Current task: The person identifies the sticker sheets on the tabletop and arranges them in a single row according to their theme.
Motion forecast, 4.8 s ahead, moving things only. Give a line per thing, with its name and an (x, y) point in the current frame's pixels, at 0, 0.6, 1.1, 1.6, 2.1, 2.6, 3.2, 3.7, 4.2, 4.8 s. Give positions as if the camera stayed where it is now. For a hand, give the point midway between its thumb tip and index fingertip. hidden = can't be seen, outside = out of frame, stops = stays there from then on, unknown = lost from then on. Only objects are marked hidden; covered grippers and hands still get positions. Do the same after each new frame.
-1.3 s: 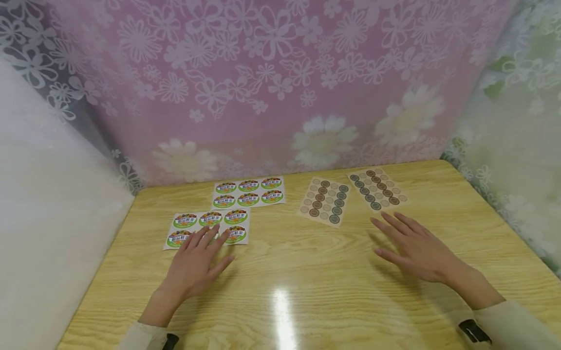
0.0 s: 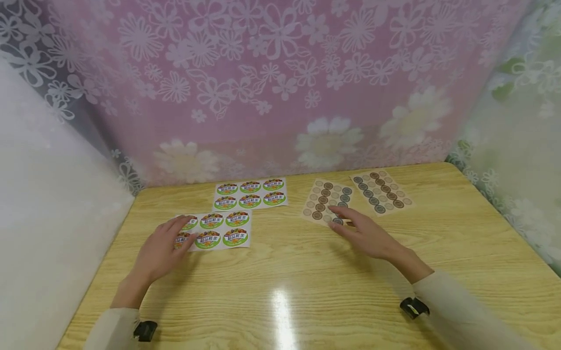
left hand: (202, 227) (180, 223) (174, 221) (179, 217) (182, 217) (184, 218) stops
right hand: (335, 214) (307, 210) (285, 209) (264, 211) (256, 216) (252, 215) stops

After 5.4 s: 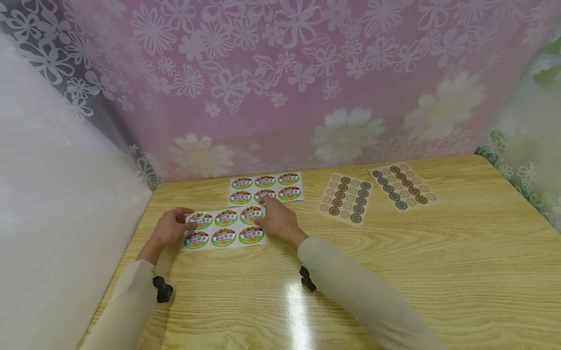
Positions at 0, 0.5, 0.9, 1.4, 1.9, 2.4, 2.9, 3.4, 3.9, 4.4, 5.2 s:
white sheet of colorful oval fruit stickers: (225, 227) (217, 235) (208, 243) (197, 255) (188, 264) (180, 269) (174, 272) stops
left hand: (201, 217) (195, 220) (186, 228) (174, 237) (166, 244) (159, 248) (155, 251) (153, 252) (152, 252) (152, 249) (190, 227)
right hand: (262, 211) (256, 215) (247, 224) (237, 233) (229, 242) (222, 247) (220, 252) (219, 255) (220, 253) (219, 250) (277, 213)

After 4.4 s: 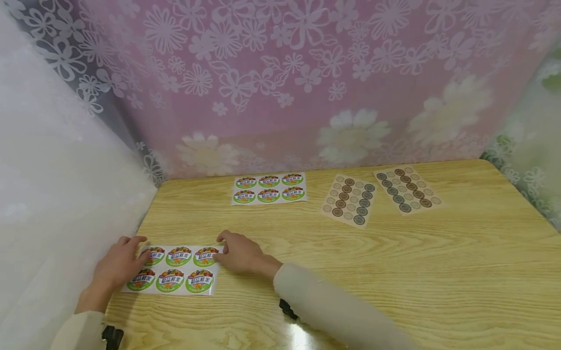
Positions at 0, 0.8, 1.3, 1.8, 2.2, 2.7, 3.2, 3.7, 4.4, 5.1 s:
left hand: (157, 245) (195, 224) (217, 214) (228, 204) (233, 199) (233, 189) (238, 186) (243, 184) (245, 181) (247, 182)
right hand: (223, 248) (281, 213) (319, 196) (324, 187) (318, 185) (312, 180) (308, 179) (307, 177) stops

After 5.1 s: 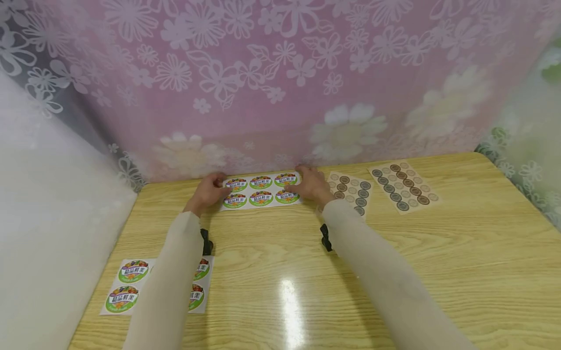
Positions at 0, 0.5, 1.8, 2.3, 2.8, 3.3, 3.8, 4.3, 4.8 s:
white sheet of colorful oval fruit stickers: (261, 191) (262, 191) (263, 196) (265, 204) (273, 229) (276, 257) (271, 274) (264, 278) (264, 278)
left hand: (235, 183) (236, 184) (240, 184) (239, 192) (242, 215) (243, 238) (237, 256) (233, 260) (232, 263)
right hand: (296, 177) (296, 179) (299, 179) (303, 185) (314, 206) (319, 234) (314, 250) (307, 252) (308, 254)

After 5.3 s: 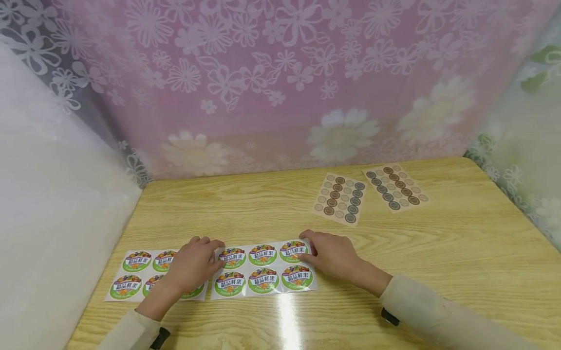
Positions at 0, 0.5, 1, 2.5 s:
left hand: (232, 256) (232, 254) (238, 245) (299, 209)
right hand: (306, 248) (307, 248) (310, 239) (377, 198)

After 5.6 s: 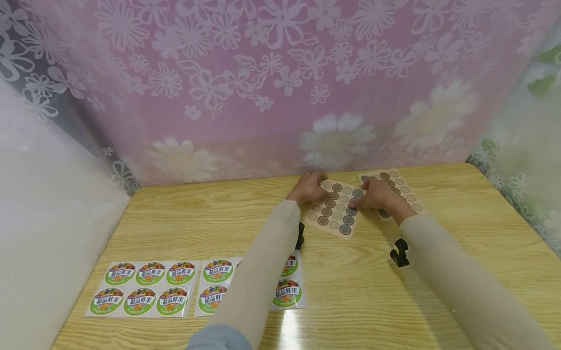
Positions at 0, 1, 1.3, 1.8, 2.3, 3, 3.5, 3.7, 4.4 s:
tan sheet of small round stickers: (336, 208) (337, 207) (341, 206) (344, 218) (344, 252) (338, 273) stops
left hand: (335, 185) (335, 183) (333, 179) (332, 191) (326, 224) (316, 243) (313, 245) stops
right hand: (361, 196) (363, 184) (365, 182) (368, 189) (364, 219) (353, 237) (349, 241) stops

